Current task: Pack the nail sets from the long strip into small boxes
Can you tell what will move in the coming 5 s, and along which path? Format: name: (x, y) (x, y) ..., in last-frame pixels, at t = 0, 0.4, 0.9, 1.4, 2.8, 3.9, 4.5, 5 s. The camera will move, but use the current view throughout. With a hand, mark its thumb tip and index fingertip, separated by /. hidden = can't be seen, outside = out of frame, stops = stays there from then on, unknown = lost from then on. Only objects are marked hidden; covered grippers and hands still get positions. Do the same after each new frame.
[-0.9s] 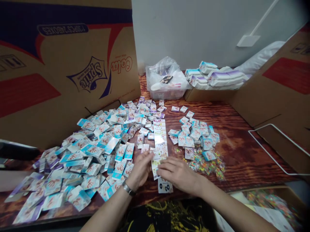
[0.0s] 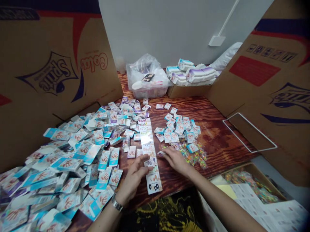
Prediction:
nail set sheet: (161, 154) (163, 148) (162, 147) (161, 146) (145, 166) hidden hidden hidden
small blue and white box: (116, 140) (116, 140) (117, 138) (127, 158) (139, 169) (144, 164) stops
left hand: (150, 167)/(149, 157) (127, 153)/(129, 144) (119, 142)/(119, 141) (127, 157)/(132, 151) (146, 173)/(143, 162) (144, 169)/(145, 154) (143, 169)/(147, 158) (143, 168)/(143, 153)
right hand: (163, 155)/(160, 153) (167, 146)/(163, 145) (166, 147)/(163, 146) (163, 148)/(159, 145) (150, 172)/(148, 174) (152, 166)/(147, 162) (149, 161)/(146, 158) (149, 163)/(144, 160)

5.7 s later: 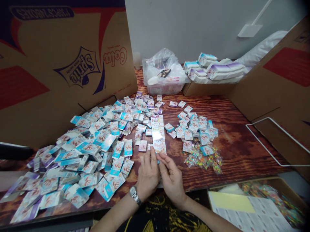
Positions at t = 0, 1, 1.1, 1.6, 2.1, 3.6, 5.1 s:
small blue and white box: (158, 162) (229, 133) stops
nail set sheet: hidden (161, 153) (161, 152) (160, 150) (158, 159) (191, 140) (186, 138)
left hand: (156, 163)/(153, 147) (158, 168)/(161, 158) (158, 169)/(160, 159) (159, 158)/(158, 154) (152, 151)/(155, 150) (160, 162)/(159, 159) (157, 164)/(157, 160)
right hand: (162, 162)/(160, 154) (159, 148)/(156, 135) (159, 148)/(156, 136) (166, 146)/(161, 145) (161, 170)/(157, 172) (190, 142)/(188, 142) (184, 138)/(183, 139)

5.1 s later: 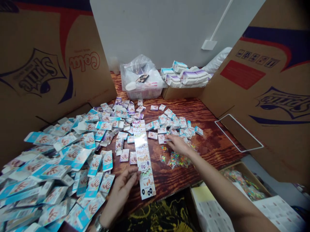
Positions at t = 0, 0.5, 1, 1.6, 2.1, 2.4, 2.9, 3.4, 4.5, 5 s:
nail set sheet: (167, 140) (164, 137) (165, 143) (169, 137) (171, 133) (169, 134) (172, 121) (174, 123) (163, 138) (178, 146)
left hand: (138, 173)/(139, 169) (139, 176)/(140, 172) (162, 158)/(164, 153) (161, 131)/(163, 127) (162, 126)/(161, 120) (162, 123)/(165, 118) (163, 122)/(161, 121) unknown
right hand: (165, 140)/(164, 142) (165, 138)/(164, 138) (166, 144)/(166, 144) (165, 127)/(163, 126) (170, 133)/(167, 128) (170, 133)/(168, 133) (173, 119)/(172, 120) (174, 123)/(173, 122) (164, 137)/(165, 139) (179, 144)/(181, 147)

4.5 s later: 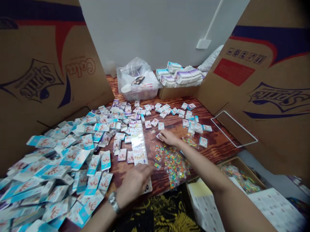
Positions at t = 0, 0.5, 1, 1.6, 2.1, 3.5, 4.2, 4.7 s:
nail set sheet: (159, 137) (174, 144) (152, 128) (154, 131) (150, 129) (129, 159) (130, 161) (134, 159)
small purple and white box: hidden hidden hidden hidden hidden (123, 167) (128, 165) (133, 164)
left hand: (151, 173)/(155, 168) (170, 183)/(175, 173) (165, 184)/(169, 178) (116, 148)/(123, 143) (116, 145)/(116, 137) (130, 170)/(127, 155) (130, 170)/(131, 155) (132, 170)/(133, 154)
right hand: (161, 135)/(161, 137) (174, 142)/(177, 145) (151, 130)/(150, 127) (154, 131)/(152, 128) (151, 130)/(149, 128) (138, 155)/(131, 155) (137, 164)/(130, 163) (138, 160)/(136, 159)

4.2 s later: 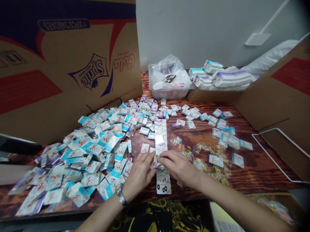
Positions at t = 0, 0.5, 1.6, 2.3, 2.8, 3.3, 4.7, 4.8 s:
small purple and white box: (154, 162) (159, 163) (161, 161) (163, 161) (163, 159) (161, 159) (204, 132) (204, 132)
left hand: (154, 167)/(158, 153) (155, 168)/(159, 152) (155, 167)/(161, 154) (158, 166)/(163, 154) (161, 166)/(163, 158) (156, 165)/(160, 153) (161, 167)/(160, 152) (161, 162)/(156, 146)
right hand: (165, 164)/(157, 161) (164, 160)/(163, 158) (165, 161)/(165, 158) (165, 159)/(166, 157) (168, 161)/(165, 160) (164, 158)/(161, 156) (162, 151)/(157, 148) (163, 151)/(158, 150)

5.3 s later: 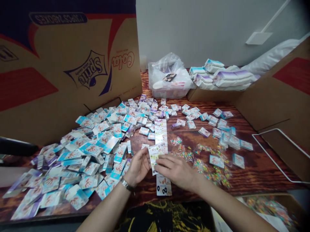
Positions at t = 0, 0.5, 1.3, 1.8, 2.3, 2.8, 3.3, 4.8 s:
nail set sheet: (158, 159) (159, 159) (176, 140) (176, 136) (148, 167) (162, 147) (156, 152) (159, 155)
small blue and white box: hidden hidden hidden hidden (140, 148) (146, 150) (149, 157) (157, 157)
left hand: (151, 148)/(157, 151) (160, 161)/(161, 155) (156, 158)/(157, 152) (133, 146)/(136, 144) (141, 138)/(144, 141) (145, 145)/(148, 149) (149, 147)/(153, 157) (154, 161)/(157, 149)
right hand: (162, 168)/(154, 171) (161, 157)/(158, 155) (179, 141)/(180, 141) (177, 139)/(178, 140) (154, 164)/(153, 166) (166, 151)/(162, 150) (162, 161)/(154, 160) (162, 157)/(158, 154)

